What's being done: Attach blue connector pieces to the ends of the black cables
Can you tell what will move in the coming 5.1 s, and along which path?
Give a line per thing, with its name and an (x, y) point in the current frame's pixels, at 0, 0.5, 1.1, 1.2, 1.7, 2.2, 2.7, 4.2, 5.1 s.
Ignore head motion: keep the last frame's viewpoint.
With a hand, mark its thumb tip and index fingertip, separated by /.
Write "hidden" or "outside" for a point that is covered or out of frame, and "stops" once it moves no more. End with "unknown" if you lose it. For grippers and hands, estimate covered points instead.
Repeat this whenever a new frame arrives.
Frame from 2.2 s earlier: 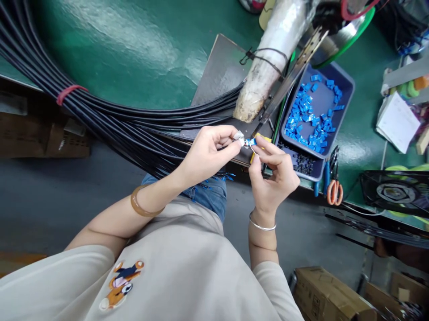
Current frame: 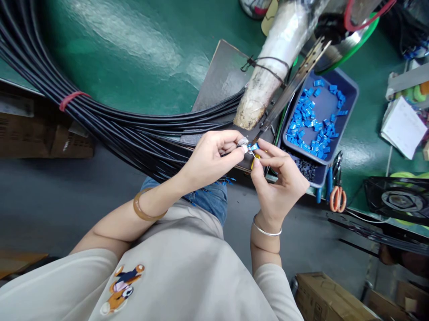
black cable: (225, 152) (225, 152) (225, 153) (225, 153) (225, 154) (225, 154) (225, 154) (225, 150) (226, 165)
blue connector piece: (253, 147) (254, 148) (253, 150) (253, 150) (254, 150) (254, 149) (254, 150) (253, 150) (254, 165)
thin silver solder wire: (253, 154) (255, 154) (254, 157) (254, 157) (252, 155) (252, 154) (253, 156) (254, 155) (265, 162)
left hand: (246, 150)/(244, 157) (245, 151)/(243, 159) (244, 153)/(242, 161) (244, 154)/(241, 161) (245, 152)/(245, 159) (245, 152)/(244, 160) (246, 154)/(243, 160) (244, 152)/(243, 156) (243, 169)/(243, 175)
right hand: (255, 163)/(255, 164) (255, 164)/(257, 166) (256, 164)/(255, 165) (256, 164)/(255, 166) (254, 163)/(254, 165) (255, 163)/(255, 164) (256, 164)/(256, 165) (257, 161)/(256, 165) (265, 164)/(268, 167)

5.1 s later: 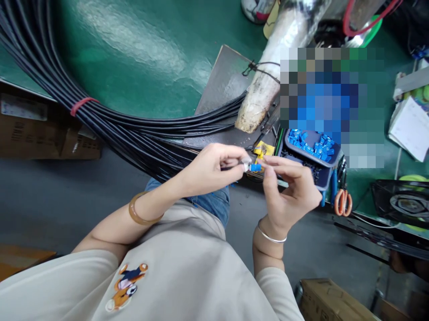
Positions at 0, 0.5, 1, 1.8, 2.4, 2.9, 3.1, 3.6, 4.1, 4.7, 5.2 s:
black cable: (228, 168) (202, 188) hidden hidden hidden hidden hidden hidden hidden hidden hidden
blue connector piece: (255, 168) (221, 183) hidden hidden hidden hidden hidden hidden hidden hidden hidden
thin silver solder wire: (267, 164) (299, 132) (323, 110) hidden hidden hidden hidden (305, 157) hidden hidden hidden
black cable: hidden (221, 150) (225, 146) (223, 170) (225, 175) (224, 173) (223, 168) (217, 202) (220, 166) (225, 168) (224, 168)
left hand: (245, 171)/(244, 177) (214, 189)/(218, 187) (222, 151)/(223, 151) (241, 180)/(226, 185) (240, 180)/(227, 188) (240, 181)/(228, 185) (238, 176)/(228, 177) (229, 212)/(218, 217) (237, 175)/(231, 174) (241, 179)/(234, 179) (239, 181)/(233, 183)

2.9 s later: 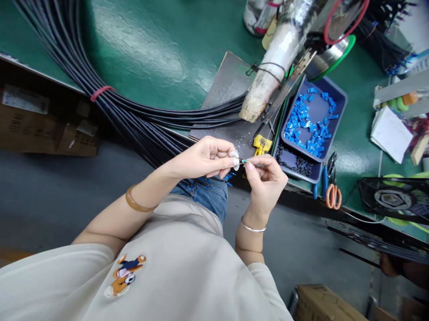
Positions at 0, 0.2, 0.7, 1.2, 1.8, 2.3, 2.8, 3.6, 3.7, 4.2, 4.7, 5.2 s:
thin silver solder wire: hidden hidden (298, 145) hidden hidden hidden hidden (312, 121) (312, 119) (311, 116) hidden hidden
black cable: (227, 161) (225, 157) (219, 188) (223, 154) (228, 157) (227, 156) (228, 163) (217, 184) (216, 171) (217, 156) (228, 161) (227, 163)
left hand: (242, 164)/(231, 169) (241, 159)/(231, 162) (232, 193)/(221, 199) (240, 158)/(234, 159) (243, 162)/(237, 163) (241, 164)/(236, 166) (242, 166)/(240, 166) (236, 195)/(223, 196) (235, 181)/(225, 184) (241, 158)/(234, 162) (245, 164)/(240, 168) (244, 164)/(239, 168)
right hand: (246, 162)/(246, 164) (245, 163)/(243, 163) (312, 172)/(318, 169) (252, 158)/(252, 160) (246, 161)/(245, 161) (246, 164)/(244, 163) (253, 163)/(253, 163) (291, 155)/(287, 156) (288, 153)/(284, 154) (299, 155)/(297, 157) (254, 160)/(253, 160) (251, 158)/(251, 160)

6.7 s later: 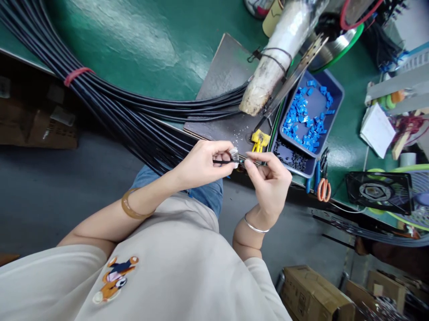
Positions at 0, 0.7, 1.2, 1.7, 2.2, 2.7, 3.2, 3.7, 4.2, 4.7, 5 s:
thin silver solder wire: hidden hidden hidden hidden (302, 118) (301, 115) (299, 111) (298, 106) (274, 128) (255, 146) (257, 145)
black cable: (223, 161) (221, 157) (223, 156) (226, 159) (246, 188) (211, 149) (217, 148) (226, 146) (230, 142) (232, 137) (234, 134)
blue connector piece: hidden hidden hidden hidden hidden hidden hidden (285, 142) (256, 142) (253, 138) (257, 136)
left hand: (236, 167)/(234, 166) (235, 159)/(229, 165) (236, 163)/(231, 163) (242, 162)/(239, 165) (238, 189)/(232, 197) (228, 150)/(221, 151) (235, 151)/(229, 153) (245, 151)/(238, 150) (247, 150)/(241, 152) (250, 144)/(241, 148) (253, 143)/(244, 146)
right hand: (248, 161)/(248, 156) (243, 160)/(243, 165) (255, 158)/(254, 161) (247, 160)/(247, 167) (308, 157)/(311, 161) (297, 128)/(297, 130) (305, 128)/(306, 130) (283, 149)/(284, 149) (262, 155)/(263, 156) (254, 154)/(257, 159) (257, 151)/(259, 157)

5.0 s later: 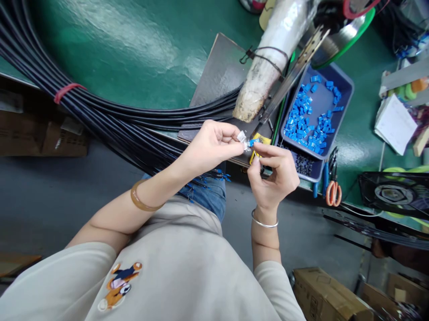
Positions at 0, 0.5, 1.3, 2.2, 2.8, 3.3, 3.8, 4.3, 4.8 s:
thin silver solder wire: (254, 152) (253, 147) (252, 146) (250, 146) (250, 144) hidden hidden hidden (249, 150)
black cable: (228, 142) (228, 136) (229, 137) (228, 138) (225, 151) (221, 159) (216, 160) (219, 161) (223, 150)
blue connector piece: (253, 143) (252, 139) (255, 140) (252, 141) (248, 152) (244, 160) (241, 158) (241, 165) (247, 152)
left hand: (249, 151)/(240, 154) (252, 144)/(244, 148) (251, 147)/(244, 146) (247, 149)/(239, 149) (245, 154)/(242, 155) (242, 161)/(237, 162) (234, 158)/(233, 159) (237, 166)/(232, 167) (241, 155)/(236, 156)
right hand: (254, 159)/(256, 165) (253, 155)/(255, 160) (254, 153)/(255, 159) (252, 153)/(254, 159) (253, 155)/(252, 156) (247, 159)/(248, 163) (246, 160)/(246, 161) (247, 166)/(246, 169) (251, 161)/(249, 161)

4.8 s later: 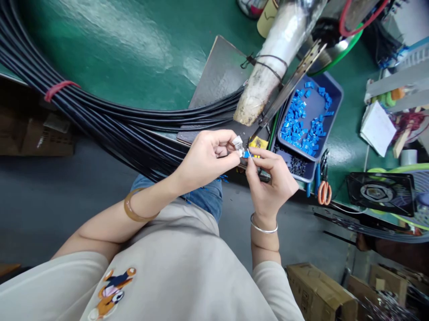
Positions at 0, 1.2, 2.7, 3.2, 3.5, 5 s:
black cable: (224, 152) (229, 147) (228, 141) (229, 141) (228, 143) (225, 165)
blue connector piece: (247, 154) (253, 146) (254, 145) (253, 145) (251, 147) (251, 167)
left hand: (241, 158)/(237, 159) (244, 147)/(240, 151) (244, 145)/(244, 147) (246, 149)/(244, 149) (245, 149)/(242, 151) (236, 167)/(235, 171)
right hand: (250, 163)/(249, 164) (255, 154)/(253, 158) (254, 154)/(253, 156) (254, 154)/(253, 157) (252, 158)/(251, 161) (255, 163)/(259, 169)

